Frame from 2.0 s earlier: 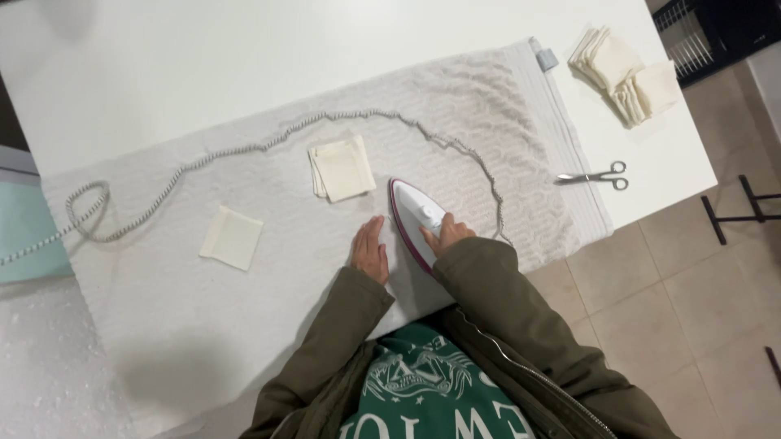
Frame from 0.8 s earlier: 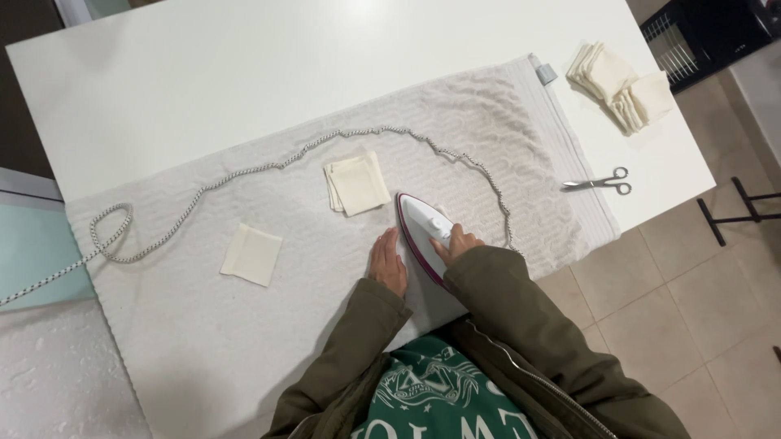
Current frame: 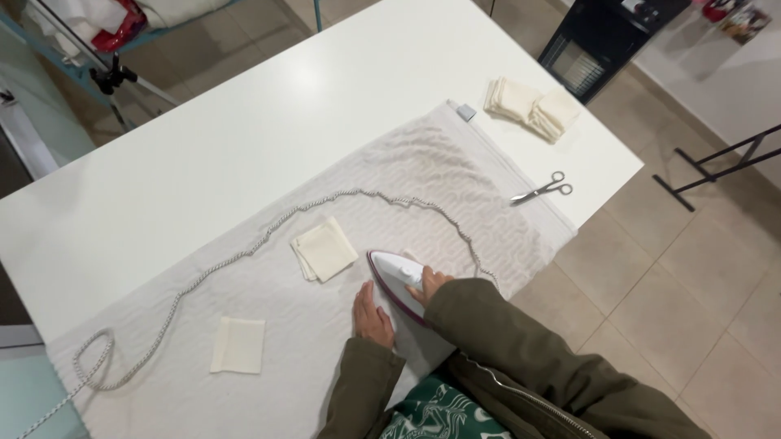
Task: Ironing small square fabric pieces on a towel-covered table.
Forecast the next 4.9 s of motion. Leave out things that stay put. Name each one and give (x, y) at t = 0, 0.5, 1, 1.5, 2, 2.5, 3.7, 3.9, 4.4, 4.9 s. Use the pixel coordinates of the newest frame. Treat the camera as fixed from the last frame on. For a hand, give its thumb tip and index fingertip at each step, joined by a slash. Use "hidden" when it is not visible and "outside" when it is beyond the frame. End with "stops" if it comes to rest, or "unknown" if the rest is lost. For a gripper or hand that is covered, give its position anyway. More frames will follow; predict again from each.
white and purple iron: (404, 283) (411, 280) (407, 269) (406, 274) (406, 283) (406, 275) (429, 249) (429, 250) (428, 241) (431, 251)
cream fabric square: hidden hidden (397, 290) (397, 290) (397, 290) (397, 290) (344, 272) (324, 257) (309, 260) (309, 260)
cream fabric square: (238, 345) (238, 345) (238, 345) (238, 345) (238, 345) (238, 345) (238, 345) (238, 345) (206, 351) (273, 335)
left hand: (379, 309)/(369, 281) (379, 308)/(371, 280) (385, 311)/(383, 283) (386, 313)/(382, 285) (380, 311)/(367, 284) (381, 301)/(366, 278) (333, 268)/(330, 257) (305, 253)/(302, 241) (199, 346)/(172, 340) (277, 334)/(260, 325)
right hand: (407, 290)/(427, 278) (412, 286)/(433, 277) (412, 279)/(434, 274) (411, 282)/(433, 273) (409, 291)/(430, 278) (412, 283)/(434, 274) (427, 245)/(449, 235) (427, 245)/(448, 234) (424, 238)/(447, 230) (428, 247)/(452, 238)

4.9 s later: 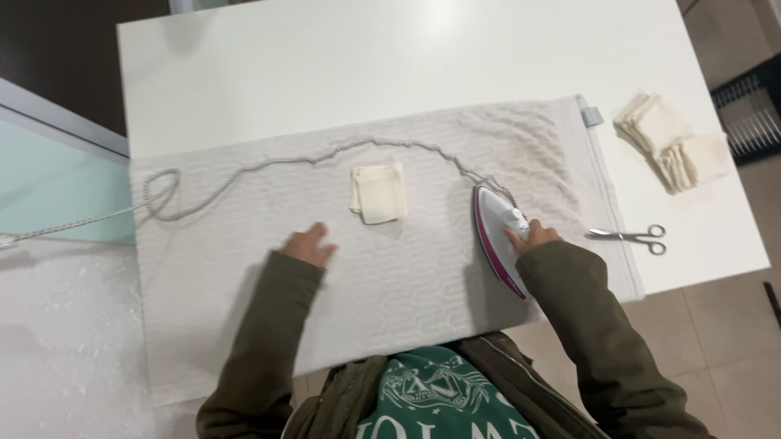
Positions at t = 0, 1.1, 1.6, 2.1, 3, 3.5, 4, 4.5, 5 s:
white and purple iron: (505, 238) (459, 255) (456, 262) (458, 265) (466, 265) (469, 257) (470, 247) (478, 248) (481, 248)
cream fabric square: (330, 246) (473, 258) stops
left hand: (334, 247)/(323, 232) (418, 275)/(427, 264) (414, 267)/(417, 260) (416, 268)/(417, 259) (415, 268)/(419, 259) (425, 281)/(442, 262) (427, 285)/(445, 265) (426, 284)/(446, 265) (425, 284)/(452, 271)
right hand: (505, 232)/(531, 234) (463, 264)/(486, 259) (461, 271)/(483, 261) (461, 273)/(483, 267) (468, 270)/(490, 263) (471, 263)/(495, 261) (474, 253)/(498, 255) (482, 252)/(504, 251) (485, 252)/(510, 250)

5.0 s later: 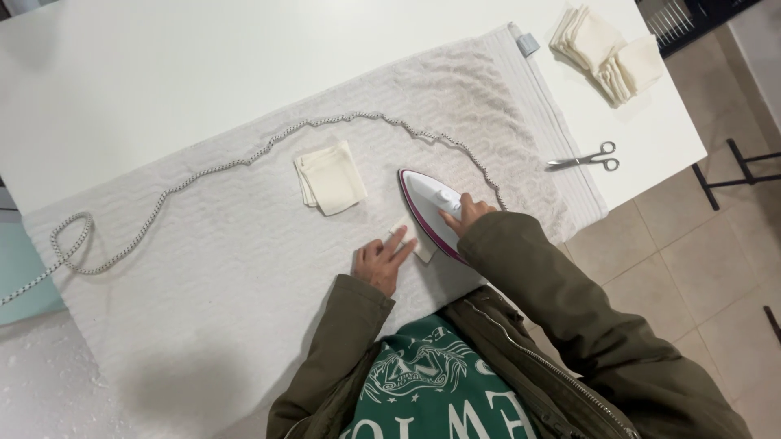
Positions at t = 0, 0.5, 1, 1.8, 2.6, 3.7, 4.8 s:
white and purple iron: (437, 211) (440, 206) (439, 206) (422, 225) (420, 230) (427, 225) (426, 205)
left hand: (388, 261)/(412, 242) (390, 262)/(412, 243) (390, 264)/(412, 244) (386, 260)/(393, 249) (381, 257)/(386, 248) (384, 254)/(387, 248) (387, 258)/(404, 231)
right hand: (441, 214)/(465, 206) (444, 208)/(468, 200) (440, 205)/(465, 205) (425, 232)/(448, 217) (425, 237)/(447, 221) (428, 230)/(452, 221) (428, 208)/(454, 205)

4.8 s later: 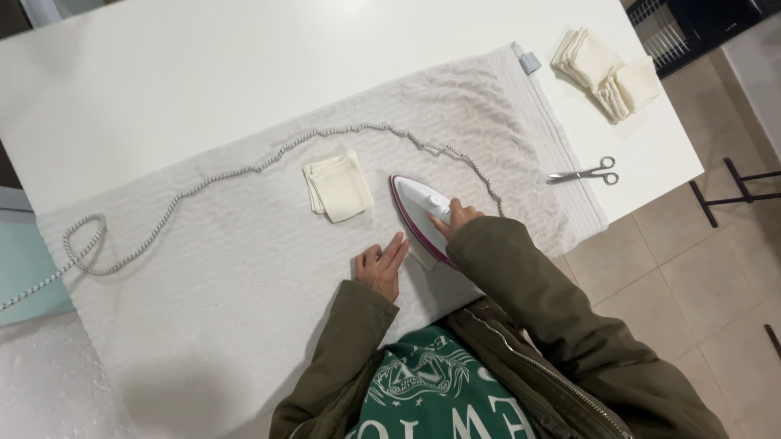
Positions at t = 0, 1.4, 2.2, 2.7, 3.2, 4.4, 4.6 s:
white and purple iron: (427, 216) (453, 196) (468, 188) stops
cream fabric square: (426, 248) (414, 253) (327, 177) hidden hidden hidden hidden
thin stack of cream fabric squares: (338, 187) (338, 187) (338, 187) (299, 167) (300, 167) (329, 189) (301, 205)
thick stack of cream fabric squares: (627, 89) (627, 89) (627, 89) (627, 89) (627, 89) (653, 95) (654, 103)
left hand: (389, 267)/(406, 241) (405, 237)/(397, 216) (352, 216)/(339, 199) (319, 198)/(311, 192) (314, 198)/(307, 208) (296, 192)/(274, 187) (269, 202)/(240, 197)
right hand: (430, 219)/(455, 216) (453, 197)/(481, 183) (382, 214)/(380, 202) (315, 176)/(313, 164) (319, 178)/(312, 155) (601, 123)/(659, 79) (623, 122)/(654, 88)

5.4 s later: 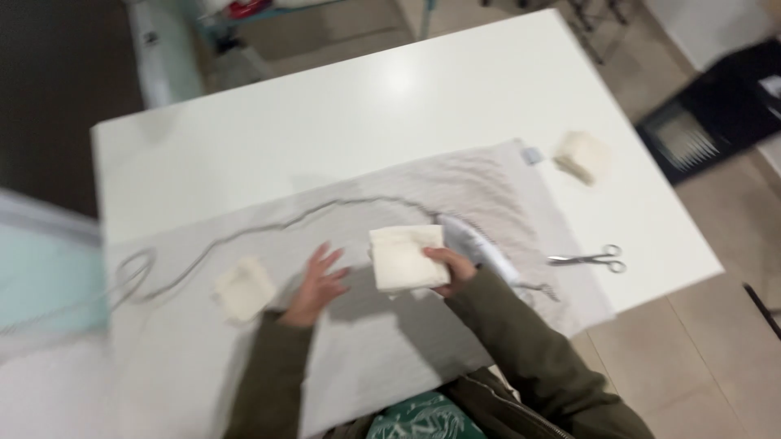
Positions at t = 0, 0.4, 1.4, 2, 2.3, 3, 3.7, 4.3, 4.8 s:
white and purple iron: (478, 252) (478, 252) (445, 265) (443, 292) (414, 314) (399, 308) (406, 314) (408, 308) (406, 300)
thick stack of cream fabric squares: (408, 257) (293, 246) (279, 265) stops
cream fabric square: hidden hidden (273, 243) (374, 311) (377, 323) stops
left hand: (334, 279)/(326, 247) (301, 260)/(265, 234) (300, 257)/(301, 244) (352, 307)/(349, 302) (360, 337)/(360, 318) (351, 329)/(347, 310) (339, 323)/(340, 304) (356, 321)/(342, 293) (355, 321)/(341, 291)
right hand: (429, 250)/(409, 246) (327, 233)/(328, 222) (444, 263)/(455, 258) (446, 301)/(468, 291) (416, 324)/(436, 314) (398, 313)/(419, 302) (403, 318)/(425, 309) (404, 313)/(429, 305) (400, 306)/(426, 304)

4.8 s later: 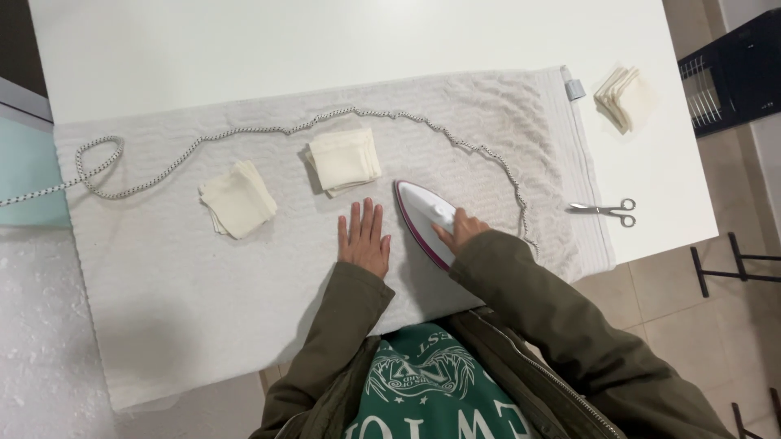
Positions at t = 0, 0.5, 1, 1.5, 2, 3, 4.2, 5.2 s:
white and purple iron: (431, 222) (440, 219) (448, 214) (450, 210) (451, 206) (435, 227) (432, 226) (450, 223)
left hand: (389, 237)/(377, 205) (392, 240)/(381, 209) (418, 259)/(416, 225) (418, 259)/(417, 225) (417, 261)/(417, 227) (399, 250)/(398, 223) (400, 250)/(398, 222) (401, 262)/(419, 236)
right hand: (434, 227)/(458, 227) (443, 223)/(468, 223) (451, 214)/(476, 215) (451, 207)/(476, 213) (452, 206)/(477, 210) (439, 230)/(464, 225) (438, 231)/(463, 228) (454, 221)/(480, 221)

